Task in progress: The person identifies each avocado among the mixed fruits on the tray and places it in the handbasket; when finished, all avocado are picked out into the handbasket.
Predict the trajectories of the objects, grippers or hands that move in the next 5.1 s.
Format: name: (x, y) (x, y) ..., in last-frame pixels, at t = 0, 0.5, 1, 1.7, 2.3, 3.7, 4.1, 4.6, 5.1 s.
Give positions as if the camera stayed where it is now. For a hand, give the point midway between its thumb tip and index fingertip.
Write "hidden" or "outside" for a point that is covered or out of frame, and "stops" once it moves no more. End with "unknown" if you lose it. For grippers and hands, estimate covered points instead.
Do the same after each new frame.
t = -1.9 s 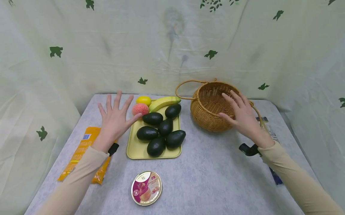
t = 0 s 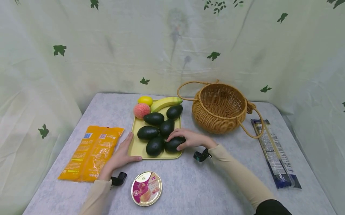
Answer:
dark green avocado: (175, 145) (180, 132) (202, 105) (227, 96) (218, 106) (227, 109) stops
right hand: (167, 145) (173, 129) (198, 100) (221, 90) (211, 101) (205, 101) (181, 120) (162, 138) (150, 147)

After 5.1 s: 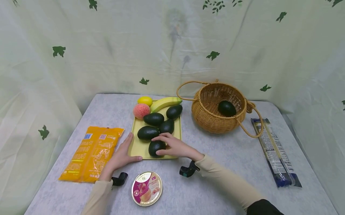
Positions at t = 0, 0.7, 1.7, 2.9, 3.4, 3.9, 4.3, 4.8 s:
dark green avocado: (157, 148) (162, 147) (204, 106) (229, 104) (229, 109) (226, 108) stops
right hand: (149, 147) (153, 147) (199, 106) (221, 104) (222, 108) (216, 102) (204, 103) (181, 120)

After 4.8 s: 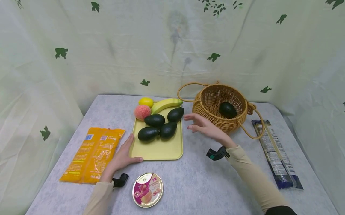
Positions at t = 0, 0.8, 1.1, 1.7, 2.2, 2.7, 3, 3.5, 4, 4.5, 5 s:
dark green avocado: (168, 130) (167, 130) (167, 131) (177, 127) (195, 116) (219, 103) (227, 101) (224, 101) (219, 100) (214, 111) (214, 111)
right hand: (182, 121) (161, 128) (158, 129) (170, 126) (190, 115) (215, 99) (222, 97) (218, 96) (213, 97) (215, 97) (200, 100)

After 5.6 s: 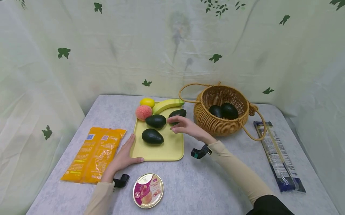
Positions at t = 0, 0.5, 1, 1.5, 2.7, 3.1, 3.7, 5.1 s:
dark green avocado: (153, 136) (153, 136) (152, 137) (156, 133) (229, 95) (232, 97) (232, 111) hidden
right hand: (165, 125) (150, 134) (143, 140) (147, 133) (224, 90) (228, 91) (223, 107) (189, 103)

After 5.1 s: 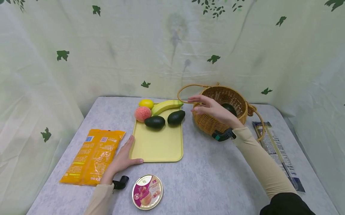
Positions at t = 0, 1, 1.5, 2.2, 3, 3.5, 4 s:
dark green avocado: (176, 118) (175, 117) (175, 117) (177, 112) (211, 100) (221, 98) (223, 100)
right hand: (187, 104) (166, 115) (166, 115) (169, 112) (206, 97) (216, 95) (215, 98)

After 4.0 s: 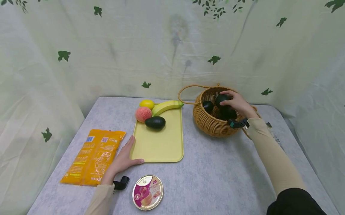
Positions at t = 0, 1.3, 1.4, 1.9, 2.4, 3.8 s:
dark green avocado: (223, 101) (218, 110) stops
dark green avocado: (155, 122) (155, 122) (155, 122) (155, 122) (155, 122) (176, 108)
right hand: (215, 98) (179, 103) (174, 105) (158, 116) (150, 123) (170, 109)

